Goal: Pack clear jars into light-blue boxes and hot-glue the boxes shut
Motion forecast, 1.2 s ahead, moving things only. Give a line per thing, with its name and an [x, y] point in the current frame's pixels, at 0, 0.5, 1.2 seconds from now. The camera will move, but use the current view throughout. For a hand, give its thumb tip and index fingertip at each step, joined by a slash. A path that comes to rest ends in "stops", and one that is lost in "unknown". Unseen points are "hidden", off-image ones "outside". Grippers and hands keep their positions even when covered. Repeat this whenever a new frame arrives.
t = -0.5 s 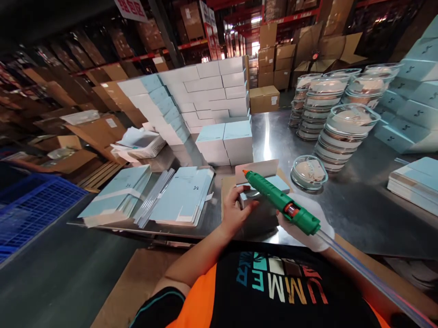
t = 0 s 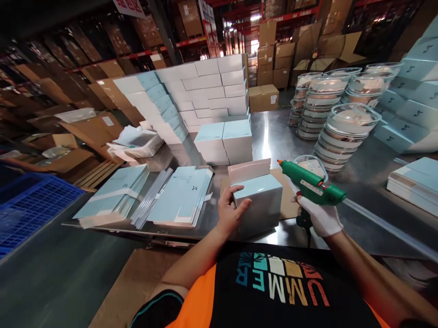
green hot glue gun: [310, 185] [293, 200] hidden
left hand: [251, 199]/[243, 189] [242, 197]/[238, 188] [247, 208]/[249, 197]
right hand: [297, 192]/[291, 194] [291, 184]/[290, 182] [272, 204]/[265, 196]

